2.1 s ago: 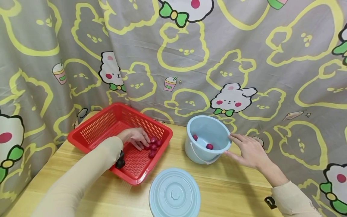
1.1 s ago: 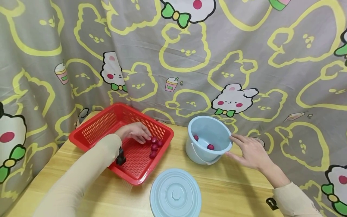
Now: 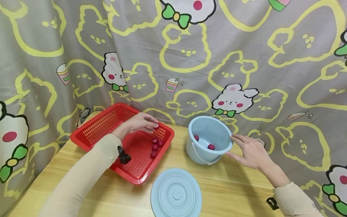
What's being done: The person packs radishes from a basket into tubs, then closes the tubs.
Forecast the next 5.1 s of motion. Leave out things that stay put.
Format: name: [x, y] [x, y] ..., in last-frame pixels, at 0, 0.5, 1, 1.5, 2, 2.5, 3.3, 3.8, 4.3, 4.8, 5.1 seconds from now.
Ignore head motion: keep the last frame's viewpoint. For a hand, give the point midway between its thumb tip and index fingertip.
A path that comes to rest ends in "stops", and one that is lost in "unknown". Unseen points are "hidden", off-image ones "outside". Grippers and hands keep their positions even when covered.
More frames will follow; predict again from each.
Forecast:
small red radish: [156, 125] [168, 124] [182, 125] [195, 127] [201, 128] [203, 129] hidden hidden hidden hidden hidden
left hand: [158, 125] [169, 123] [183, 124] [196, 127] [203, 128] [206, 129] [205, 129] [204, 129] [198, 130] [185, 130] [176, 128]

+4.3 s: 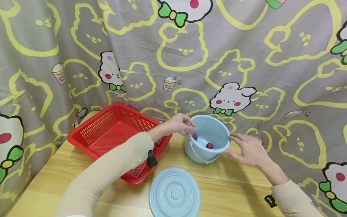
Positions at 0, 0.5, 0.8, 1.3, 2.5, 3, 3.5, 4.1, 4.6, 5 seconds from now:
left hand: [195, 129] [182, 129] [174, 127] [162, 124] [150, 134] [151, 137] [153, 139] [154, 141] [154, 140] [153, 137]

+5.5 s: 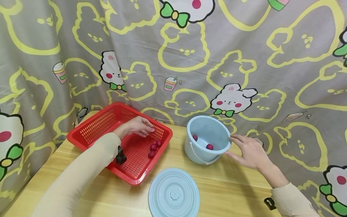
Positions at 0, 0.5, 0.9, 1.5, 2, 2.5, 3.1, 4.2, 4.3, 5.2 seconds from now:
small red radish: [152, 130] [155, 123] [160, 121] [174, 119] [184, 120] [194, 125] [201, 127] [208, 134] [208, 134] hidden
left hand: [153, 130] [156, 124] [161, 121] [174, 119] [185, 120] [195, 125] [203, 128] [209, 135] [209, 135] [203, 130]

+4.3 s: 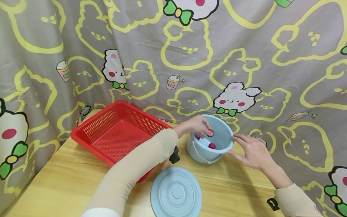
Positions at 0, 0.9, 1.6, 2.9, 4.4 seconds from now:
left hand: [212, 134] [205, 129] [184, 122] [161, 132] [157, 145]

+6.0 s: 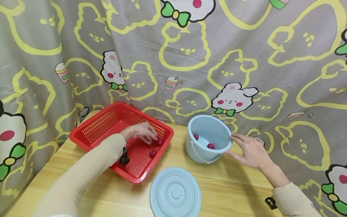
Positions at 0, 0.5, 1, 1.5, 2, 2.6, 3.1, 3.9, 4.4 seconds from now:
small red radish: [155, 140] [158, 129] [164, 125] [174, 124] [187, 125] [201, 129] [207, 131] hidden hidden
left hand: [156, 138] [159, 129] [165, 124] [175, 123] [188, 124] [202, 130] [209, 131] [210, 133] [205, 130]

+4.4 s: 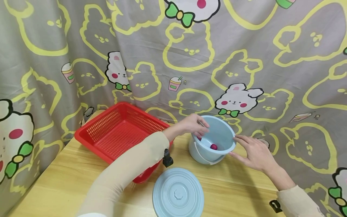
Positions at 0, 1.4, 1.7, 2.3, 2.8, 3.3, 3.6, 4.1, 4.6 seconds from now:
left hand: [209, 131] [172, 127] [165, 132] [160, 140] [158, 148] [157, 152] [157, 154] [158, 153] [158, 148]

